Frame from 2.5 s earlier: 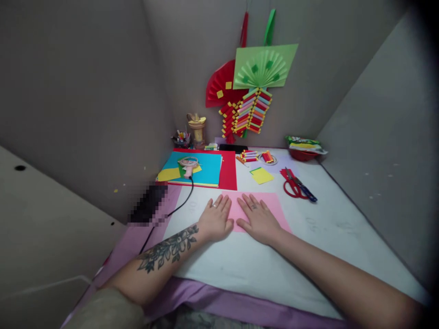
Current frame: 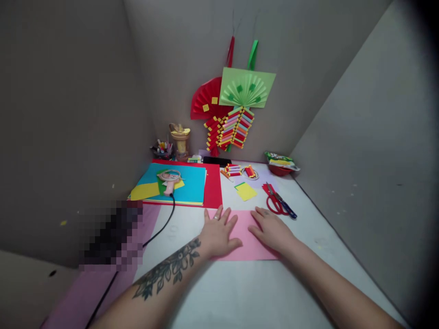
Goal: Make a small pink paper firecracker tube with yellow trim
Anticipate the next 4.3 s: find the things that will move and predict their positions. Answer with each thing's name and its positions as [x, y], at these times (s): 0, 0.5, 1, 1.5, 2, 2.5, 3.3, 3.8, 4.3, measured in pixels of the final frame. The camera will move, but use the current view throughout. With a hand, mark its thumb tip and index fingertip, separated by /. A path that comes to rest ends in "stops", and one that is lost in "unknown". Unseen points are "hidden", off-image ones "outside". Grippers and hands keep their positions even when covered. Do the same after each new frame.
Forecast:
left hand: [244, 243]/[238, 217] [235, 220]/[223, 200] [234, 218]/[222, 199] [233, 218]/[222, 198] [232, 218]/[222, 198] [232, 217]/[222, 198] [232, 218]/[222, 198] [222, 217]/[222, 205] [232, 241]/[233, 218]
right hand: [249, 225]/[250, 211] [217, 165]/[214, 164] [215, 166]/[212, 164] [217, 171]/[215, 161] [215, 170]/[213, 155] [216, 169]/[213, 159] [230, 165]/[228, 162] [231, 216]/[228, 208] [234, 217]/[233, 214]

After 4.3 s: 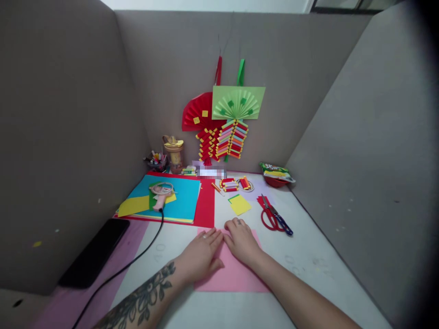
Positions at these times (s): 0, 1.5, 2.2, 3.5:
left hand: [222, 263]/[224, 236] [214, 250]/[218, 236] [198, 238]/[202, 233] [226, 247]/[225, 237]
right hand: [226, 234]/[225, 231] [227, 237]/[222, 231] [227, 238]/[223, 231] [244, 261]/[235, 238]

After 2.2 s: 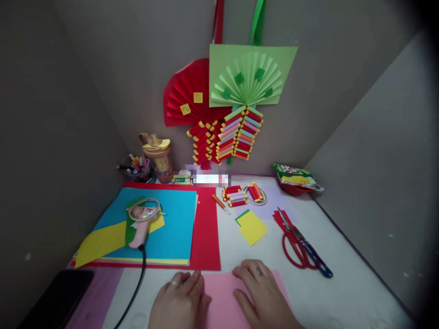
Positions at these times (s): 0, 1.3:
left hand: [197, 293]/[203, 280] outside/[240, 304]
right hand: [240, 290]/[232, 277] outside/[256, 304]

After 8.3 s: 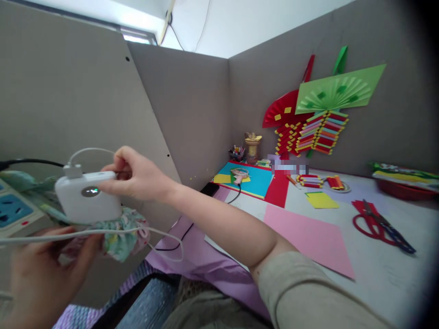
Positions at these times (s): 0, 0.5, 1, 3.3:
right hand: [96, 188]/[116, 174] [178, 210]/[169, 216] [313, 211]/[301, 208] [262, 223]/[271, 205]

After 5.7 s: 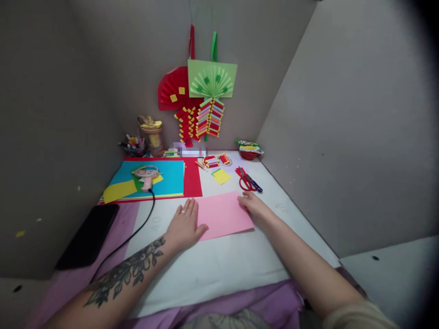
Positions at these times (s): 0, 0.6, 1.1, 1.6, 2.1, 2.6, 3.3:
pink paper sheet: [222, 215] [214, 196] stops
dark blue thread snips: [255, 185] [255, 185] [253, 180] [254, 175] [261, 174] stops
red-handled scissors: [246, 182] [246, 182] [246, 182] [246, 182] [246, 182] [245, 181] [217, 181]
left hand: [205, 225]/[198, 204] [194, 207]/[190, 192] [204, 210]/[207, 198] [227, 214]/[223, 197] [224, 213]/[223, 196] [223, 211]/[230, 211] [221, 190]/[222, 193]
right hand: [237, 197]/[238, 194] [232, 191]/[232, 190] [250, 183]/[254, 182] [254, 179]/[254, 182] [262, 181]/[260, 178] [245, 184]/[252, 186] [227, 190]/[226, 186]

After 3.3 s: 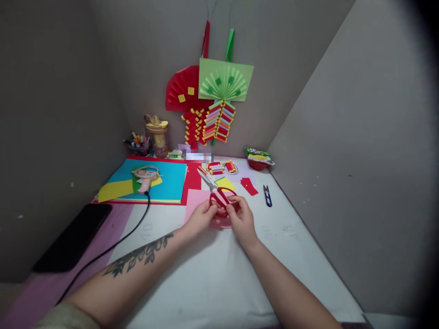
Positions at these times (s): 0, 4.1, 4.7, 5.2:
red-handled scissors: [218, 193] [278, 243] [279, 234] [274, 232]
left hand: [221, 203]/[222, 206] outside [241, 227]/[246, 219] [230, 221]/[240, 220]
right hand: [228, 205]/[228, 200] [275, 251]/[269, 239] [281, 243]/[271, 237] [279, 241]/[269, 236]

